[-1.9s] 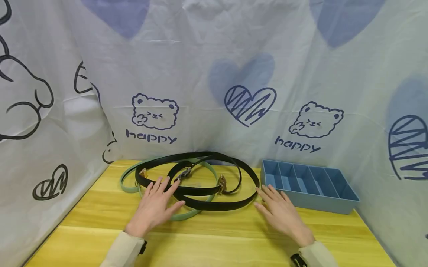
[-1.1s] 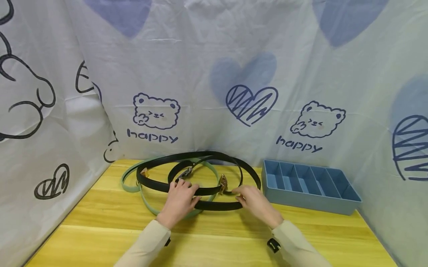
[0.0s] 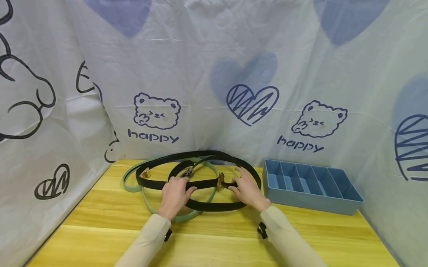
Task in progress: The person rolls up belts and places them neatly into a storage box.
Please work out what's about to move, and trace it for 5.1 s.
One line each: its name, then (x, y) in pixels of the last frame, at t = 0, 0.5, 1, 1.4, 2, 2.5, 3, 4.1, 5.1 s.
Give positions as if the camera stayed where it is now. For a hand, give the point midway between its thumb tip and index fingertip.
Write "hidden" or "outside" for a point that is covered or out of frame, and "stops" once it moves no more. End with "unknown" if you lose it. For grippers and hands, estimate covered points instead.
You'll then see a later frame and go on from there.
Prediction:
black belt with gold buckle: (177, 156) (180, 155) (183, 151) (186, 147) (188, 137) (196, 134) (210, 159) (215, 165) (213, 188)
black belt with silver buckle: (215, 207) (215, 207) (215, 207) (215, 207) (215, 207) (215, 207) (215, 207) (215, 207) (212, 179)
green belt with gold buckle: (169, 185) (169, 185) (169, 185) (169, 185) (169, 185) (169, 185) (169, 185) (169, 185) (152, 176)
left hand: (193, 182) (190, 180) (191, 182) (187, 180) (167, 162) (181, 174) (215, 191) (215, 199) (189, 182)
right hand: (228, 184) (234, 170) (230, 168) (232, 166) (231, 165) (234, 182) (221, 186) (231, 180) (232, 196)

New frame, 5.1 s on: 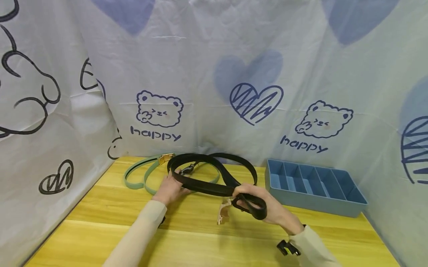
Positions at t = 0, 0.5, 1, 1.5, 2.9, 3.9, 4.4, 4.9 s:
black belt with gold buckle: (214, 188) (235, 175) (253, 158) (245, 153) (208, 204) (191, 192) (183, 191) (186, 192)
black belt with silver buckle: (214, 178) (216, 190) (214, 190) (213, 190) (211, 187) stops
left hand: (191, 180) (186, 177) (186, 176) (185, 177) (199, 211) (171, 193) (221, 193) (186, 204)
right hand: (233, 196) (261, 177) (282, 158) (283, 148) (231, 193) (236, 197) (233, 195) (238, 195)

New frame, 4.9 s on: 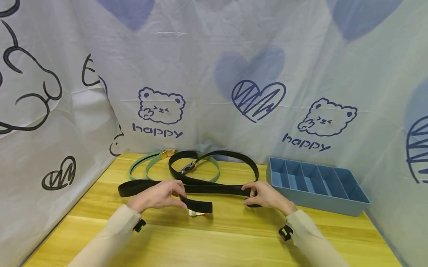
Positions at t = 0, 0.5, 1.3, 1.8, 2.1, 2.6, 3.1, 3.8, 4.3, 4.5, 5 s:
black belt with gold buckle: (187, 189) (175, 188) (172, 189) (171, 189) (171, 189) (172, 189) (173, 187) (165, 189) stops
left hand: (188, 202) (148, 208) (164, 210) (153, 201) (142, 190) (170, 203) (183, 197) (207, 199) (231, 213) (235, 213) (238, 215)
right hand: (239, 193) (241, 195) (243, 201) (245, 207) (247, 210) (247, 207) (248, 209) (230, 207) (229, 203) (230, 204) (233, 206)

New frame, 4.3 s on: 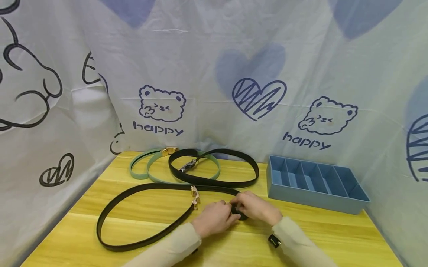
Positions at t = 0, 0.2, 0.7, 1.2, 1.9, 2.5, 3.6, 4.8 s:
left hand: (231, 211) (235, 211) (238, 213) (240, 214) (236, 212) (238, 213) (240, 207) (237, 211)
right hand: (230, 201) (231, 202) (233, 204) (239, 208) unknown

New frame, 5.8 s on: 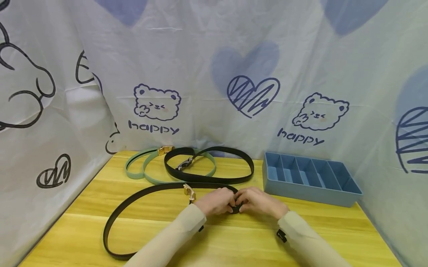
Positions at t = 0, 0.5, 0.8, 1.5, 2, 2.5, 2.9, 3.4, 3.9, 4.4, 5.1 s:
black belt with gold buckle: (164, 187) (166, 187) (167, 187) (170, 188) (172, 189) (169, 191) (183, 213) (177, 187) stops
left hand: (231, 207) (230, 208) (232, 208) (233, 205) (229, 202) (194, 195) (202, 190) (190, 161) (155, 151) (160, 149) (169, 157)
right hand: (233, 204) (233, 204) (233, 205) (232, 205) (235, 206) (234, 206) (237, 208) (240, 209) (244, 210) stops

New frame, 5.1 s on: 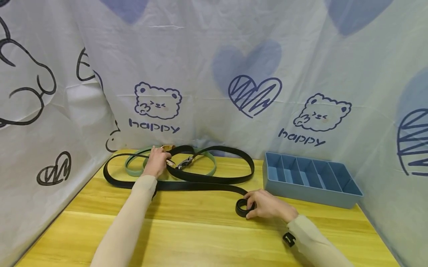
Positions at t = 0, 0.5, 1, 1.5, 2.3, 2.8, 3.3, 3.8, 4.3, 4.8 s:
left hand: (169, 156) (167, 155) (202, 177) (230, 210) (228, 211) (226, 209) unknown
right hand: (243, 210) (243, 210) (238, 210) (233, 211) (231, 209) stops

